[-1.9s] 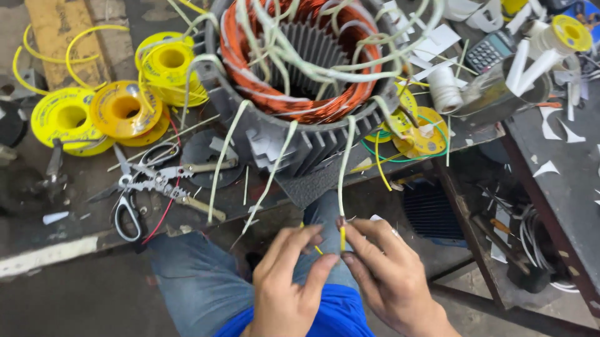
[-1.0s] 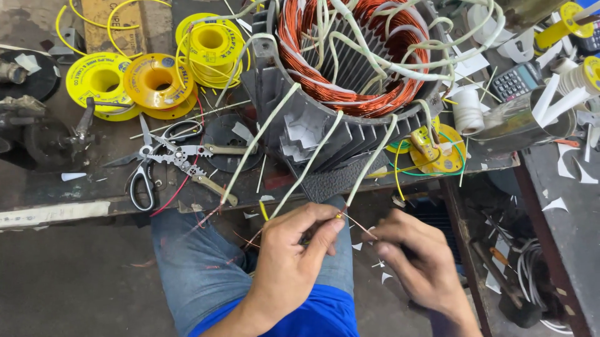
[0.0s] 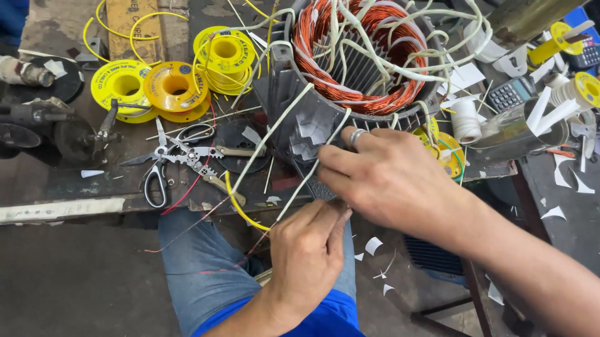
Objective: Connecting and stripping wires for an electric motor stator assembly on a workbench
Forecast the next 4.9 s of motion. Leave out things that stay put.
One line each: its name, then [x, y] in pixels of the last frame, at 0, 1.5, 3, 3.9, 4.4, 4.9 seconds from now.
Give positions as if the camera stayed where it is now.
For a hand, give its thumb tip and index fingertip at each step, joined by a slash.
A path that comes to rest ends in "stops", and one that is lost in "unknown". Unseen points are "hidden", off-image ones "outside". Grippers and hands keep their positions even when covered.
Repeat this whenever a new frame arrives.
short yellow insulated wire: [243, 214] [249, 212] [259, 220] [262, 219] [279, 234] [233, 225]
white-sleeved copper lead wire: [394, 122] [373, 155] [371, 159] [374, 154] [377, 157] [363, 156]
left hand: [342, 211]/[345, 211] [339, 203]/[342, 206] [342, 210]/[347, 215] [346, 207]/[353, 210] [357, 214]/[347, 244] [329, 208]/[332, 217]
right hand: [333, 170]/[343, 178] [357, 262]/[359, 247] [368, 228]/[362, 223] [489, 217]/[501, 224] [336, 207]/[345, 211] [365, 229]/[360, 222]

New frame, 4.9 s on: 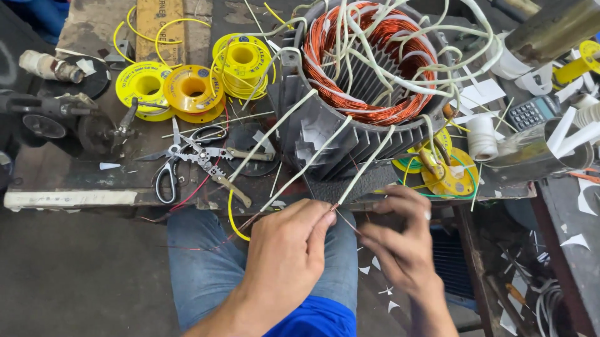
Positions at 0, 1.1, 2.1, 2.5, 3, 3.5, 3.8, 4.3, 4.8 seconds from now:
short yellow insulated wire: [232, 223] [261, 221] [231, 223] [240, 221] [255, 222] [242, 215] [237, 220] [252, 211] [256, 212]
white-sleeved copper lead wire: [367, 165] [375, 164] [377, 165] [341, 207] [374, 163] [372, 165] [375, 161] [370, 160] [366, 160]
left hand: [328, 213]/[330, 223] [340, 215]/[357, 217] [333, 254]/[339, 221] [338, 217]/[331, 228] [344, 218]/[340, 232] [338, 215]/[338, 218] [337, 252]/[344, 208] [335, 213]/[341, 216] [333, 213]/[340, 204]
right hand: [364, 238]/[360, 231] [362, 210]/[368, 190] [353, 238]/[347, 225] [295, 194]/[295, 156] [344, 217]/[345, 178] [372, 244]/[367, 234] [369, 228]/[355, 211] [525, 216]/[515, 179] [329, 190]/[321, 194]

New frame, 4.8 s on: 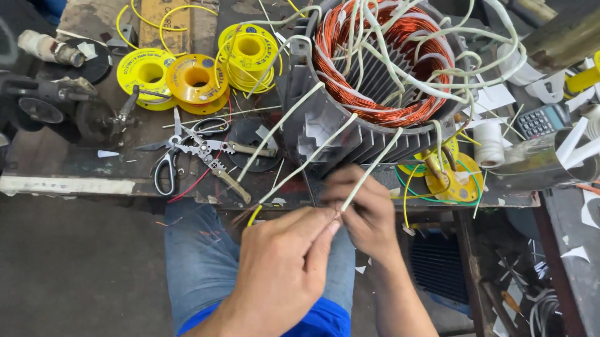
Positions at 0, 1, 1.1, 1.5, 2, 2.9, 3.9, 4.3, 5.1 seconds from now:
short yellow insulated wire: [253, 217] [245, 226] [255, 227] [259, 218] [228, 222] [256, 226] [260, 221] [272, 204] [327, 236]
white-sleeved copper lead wire: [371, 168] [376, 171] [379, 171] [376, 167] [376, 168] [375, 170] [363, 193] [369, 168] [368, 168]
left hand: [334, 223]/[342, 212] [340, 225]/[345, 229] [343, 227]/[350, 227] [341, 223]/[348, 212] [330, 233]/[339, 210] [340, 226]/[341, 232] [339, 233]/[350, 222] [346, 216]/[357, 219] [336, 210]/[349, 213]
right hand: [331, 196]/[322, 199] [515, 234]/[513, 225] [411, 202]/[401, 199] [339, 212]/[319, 200] [352, 242]/[367, 230] [324, 209]/[319, 192] [336, 204]/[330, 184] [473, 206]/[485, 194] [447, 175]/[448, 198]

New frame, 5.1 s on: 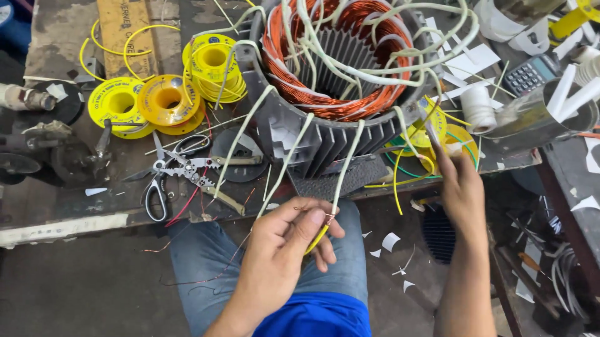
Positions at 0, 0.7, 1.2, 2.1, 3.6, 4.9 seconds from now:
short yellow insulated wire: [316, 241] [265, 244] [278, 235] [320, 252] [306, 247] [316, 241]
white-sleeved copper lead wire: [347, 164] [363, 165] [365, 164] [355, 164] stops
brown-handled cutting pliers: [435, 136] [354, 276] [363, 263] [405, 250] [422, 136] [422, 136]
metal wire stripper with beige handles: [194, 171] [194, 171] [194, 171] [194, 171] [213, 181] [361, 255]
left hand: [319, 214]/[335, 213] [345, 222]/[355, 219] [355, 227]/[361, 211] [299, 205]/[301, 207] [227, 224]/[221, 237] [311, 216]/[315, 189]
right hand: [438, 151]/[443, 174] [361, 317]/[336, 314] [362, 298]/[349, 309] [414, 288]/[396, 289] [298, 264]/[296, 247] [351, 278]/[343, 253]

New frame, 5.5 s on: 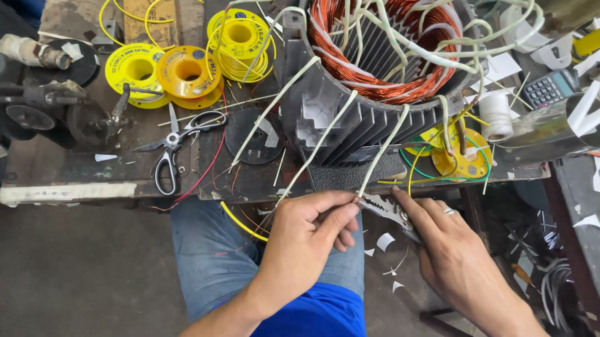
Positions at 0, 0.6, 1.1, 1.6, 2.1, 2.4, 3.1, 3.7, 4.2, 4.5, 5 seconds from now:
short yellow insulated wire: [244, 227] [246, 225] [243, 223] [240, 227] [236, 228] [236, 229] [347, 232] [336, 251] [381, 257] [434, 267] [424, 254]
white-sleeved copper lead wire: [382, 150] [381, 150] [382, 148] [384, 147] [384, 147] [385, 146] [385, 156] [379, 156] [408, 140] [421, 123] [420, 121]
metal wire stripper with beige handles: [396, 214] [395, 214] [396, 215] [399, 217] [400, 218] [397, 223] [274, 198] [257, 129] stops
left hand: [354, 207]/[365, 208] [353, 206]/[365, 206] [351, 201]/[357, 198] [354, 202]/[359, 201] [352, 199]/[356, 196] [350, 198]/[353, 192] [338, 243]/[347, 228] [339, 241]/[338, 243] [398, 219]/[410, 203] [427, 201]/[423, 206] [426, 204]/[426, 204]
right hand: [433, 248]/[399, 190] [426, 244]/[393, 190] [424, 246]/[395, 195] [409, 239]/[383, 198] [414, 245]/[393, 201] [398, 251]/[387, 203] [276, 233]/[285, 190] [338, 231]/[318, 228] [391, 242]/[367, 227] [412, 250]/[395, 253] [400, 260]/[398, 266]

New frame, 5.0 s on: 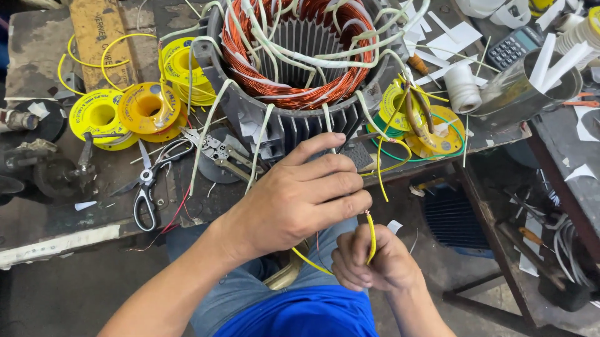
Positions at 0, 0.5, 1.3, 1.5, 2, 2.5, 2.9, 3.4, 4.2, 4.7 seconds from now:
short yellow insulated wire: [372, 247] [349, 242] [343, 261] [348, 237] [364, 223] [401, 222] [383, 229] [359, 246] [344, 235] [344, 235]
white-sleeved copper lead wire: [328, 124] [328, 125] [326, 125] [318, 123] [322, 124] [320, 123] [322, 125] [319, 126] [321, 130] [325, 153]
left hand: [353, 202]/[363, 199] [347, 212]/[357, 207] [336, 209]/[352, 215] [330, 205]/[342, 205] [348, 194]/[342, 194] [361, 196]/[358, 203] [351, 182]/[343, 195] [338, 198]/[345, 202] [331, 194]/[341, 187] [328, 222]/[344, 207]
right hand: [362, 255]/[361, 262] [330, 258]/[334, 265] [345, 256]/[334, 266] [350, 215]/[342, 219] [374, 207]/[373, 198] [348, 183]/[345, 169] [331, 210]/[375, 167] [371, 192]/[353, 183] [428, 257]/[389, 218] [408, 115]/[423, 98]

